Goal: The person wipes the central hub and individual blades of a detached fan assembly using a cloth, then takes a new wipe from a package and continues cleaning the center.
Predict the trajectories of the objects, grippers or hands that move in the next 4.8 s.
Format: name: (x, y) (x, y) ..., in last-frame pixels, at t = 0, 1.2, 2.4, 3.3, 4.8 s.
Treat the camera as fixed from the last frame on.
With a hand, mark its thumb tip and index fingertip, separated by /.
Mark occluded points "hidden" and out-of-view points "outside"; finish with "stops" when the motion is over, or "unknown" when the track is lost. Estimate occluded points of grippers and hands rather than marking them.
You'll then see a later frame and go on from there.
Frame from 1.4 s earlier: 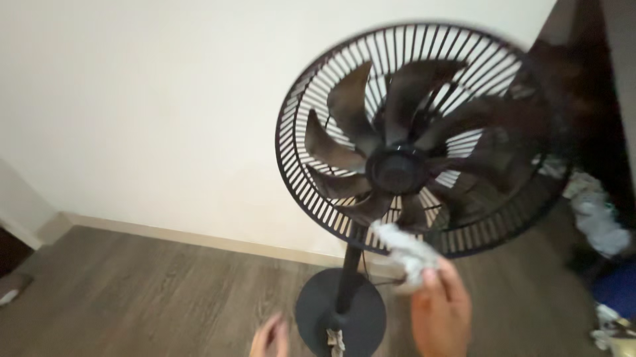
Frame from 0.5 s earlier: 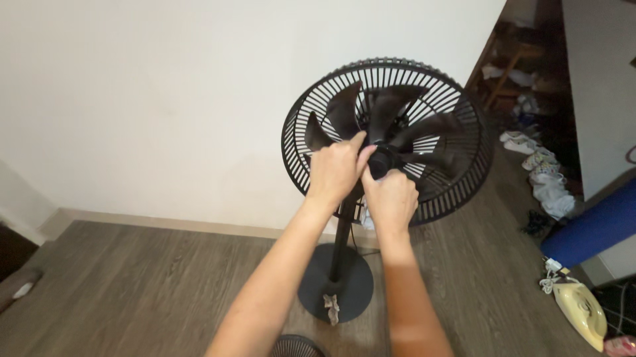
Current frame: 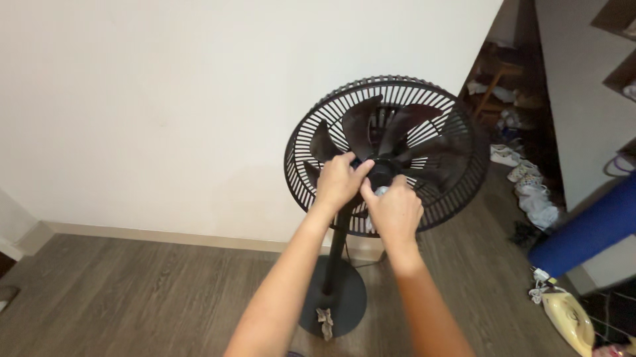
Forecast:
crumpled white wet wipe: (381, 193) (380, 188) (367, 221) (390, 216) hidden
left hand: (372, 163)/(356, 169) (362, 168)/(353, 191) (368, 171)/(357, 183) (359, 168)/(349, 183) (353, 174)/(345, 190)
right hand: (364, 180)/(392, 190) (366, 180)/(390, 169) (367, 184)/(388, 195) (382, 188)/(398, 187) (372, 188)/(394, 181)

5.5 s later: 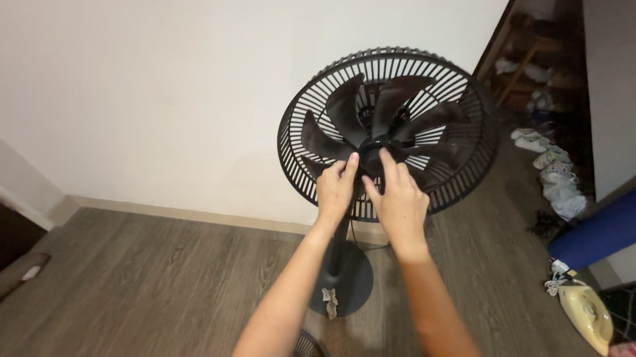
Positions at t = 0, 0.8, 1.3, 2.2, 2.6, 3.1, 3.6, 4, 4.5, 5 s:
crumpled white wet wipe: hidden hidden (357, 258) (292, 263) (300, 265) (267, 269) (267, 270) (297, 256) (276, 276) (286, 352)
round black blade-locking cap: (375, 162) (372, 171) (339, 240) (283, 286) (284, 283) (266, 294) (267, 282) (256, 280) (262, 285) (272, 317)
left hand: (355, 156)/(351, 174) (340, 161)/(351, 163) (323, 221)/(339, 220) (256, 260)/(269, 261) (270, 263)/(274, 264) (227, 268)/(269, 257) (250, 268)/(261, 266) (240, 267)/(251, 270) (248, 274)/(258, 277) (287, 356)/(282, 341)
right hand: (362, 176)/(388, 151) (361, 172)/(391, 168) (341, 259)/(356, 222) (302, 264)/(296, 252) (303, 271)/(290, 261) (269, 284)/(260, 276) (266, 292)/(267, 271) (315, 256)/(301, 250) (276, 281)/(269, 281) (278, 354)/(281, 352)

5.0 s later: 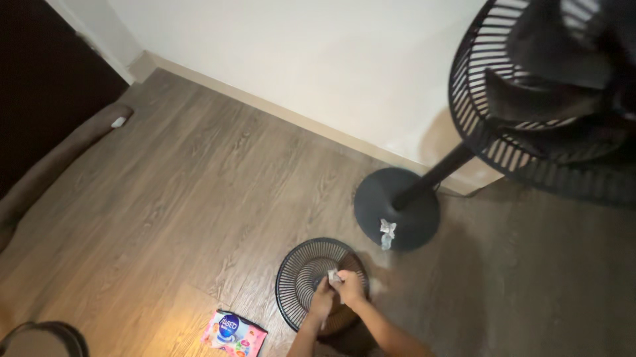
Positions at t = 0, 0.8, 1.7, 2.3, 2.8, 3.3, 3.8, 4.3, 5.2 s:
crumpled white wet wipe: (334, 278) (340, 272) (512, 291) outside outside outside outside outside outside
round black blade-locking cap: (335, 245) (322, 264) hidden hidden hidden hidden hidden hidden hidden
black fan blade assembly: (621, 97) (621, 97) (621, 97) outside outside outside outside outside outside
left hand: (336, 282)/(330, 265) (328, 275)/(319, 263) (477, 266)/(470, 250) outside outside outside outside outside outside
right hand: (326, 277)/(329, 276) (336, 264)/(344, 262) (540, 313)/(549, 308) outside outside outside outside outside outside

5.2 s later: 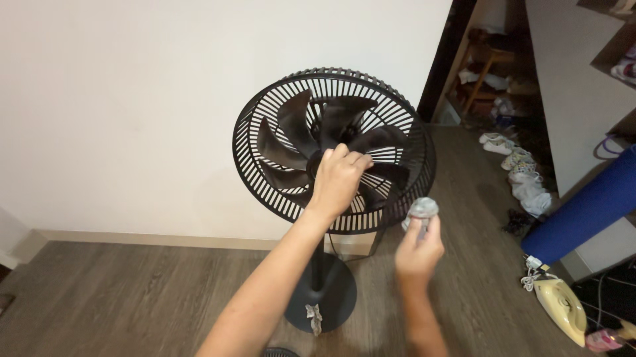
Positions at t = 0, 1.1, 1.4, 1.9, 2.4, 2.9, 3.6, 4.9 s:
crumpled white wet wipe: (421, 211) (383, 161) (406, 161) (376, 144) (394, 180) (393, 217) (357, 178) (355, 189)
left hand: (363, 167)/(369, 162) (361, 154)/(361, 151) (360, 155)/(360, 151) (351, 155)/(353, 149) (355, 151)/(354, 147) (355, 153)/(354, 151) (336, 138)/(333, 136) (345, 134)/(341, 132)
right hand: (409, 215)/(415, 207) (385, 170)/(389, 168) (406, 162)/(413, 156) (367, 174)/(357, 154) (388, 169)/(393, 157) (394, 214)/(398, 202) (364, 202)/(360, 181) (350, 188)/(359, 171)

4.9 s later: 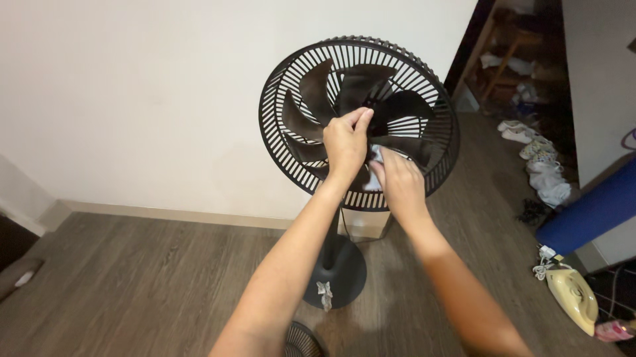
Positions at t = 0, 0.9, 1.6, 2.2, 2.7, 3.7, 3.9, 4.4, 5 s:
crumpled white wet wipe: (376, 167) (394, 165) (402, 171) (372, 132) (359, 105) (355, 68) (339, 108) (363, 107) (384, 73)
left hand: (370, 108)/(365, 107) (340, 107)/(336, 105) (339, 113)/(337, 115) (337, 118)/(330, 115) (336, 122)/(333, 123) (335, 126)/(327, 136) stops
right hand: (371, 165)/(382, 148) (394, 166)/(403, 169) (408, 185)/(415, 169) (378, 136)/(379, 128) (364, 125)/(356, 110) (361, 98)/(352, 71) (341, 123)/(338, 108) (356, 113)/(359, 117) (387, 65)/(378, 79)

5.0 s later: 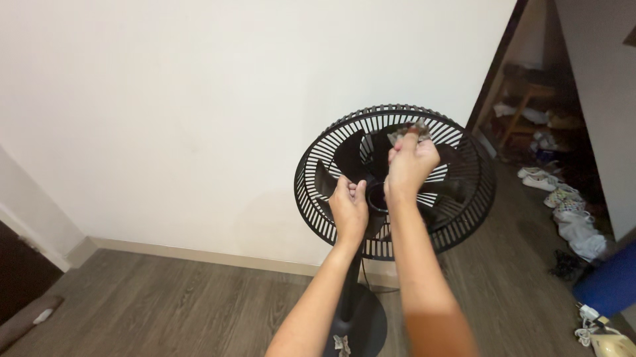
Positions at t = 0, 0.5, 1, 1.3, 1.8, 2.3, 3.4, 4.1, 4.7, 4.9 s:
crumpled white wet wipe: (409, 134) (412, 130) (377, 144) (390, 126) (363, 178) (365, 150) (410, 179) (413, 184) (419, 211) (422, 208)
left hand: (363, 181)/(354, 190) (359, 182)/(350, 191) (358, 182)/(351, 191) (358, 182)/(351, 191) (356, 184)/(354, 184) (363, 181)/(357, 186) (366, 182)/(354, 183) (381, 193)/(359, 187) (384, 200)/(367, 180) (376, 195)/(343, 170)
right hand: (412, 127)/(403, 139) (419, 127)/(414, 131) (367, 161)/(371, 151) (407, 131)/(402, 120) (372, 196)/(361, 182) (367, 177)/(361, 153) (373, 218)/(396, 181) (384, 205)/(393, 180) (394, 209)/(416, 201) (388, 214)/(419, 200)

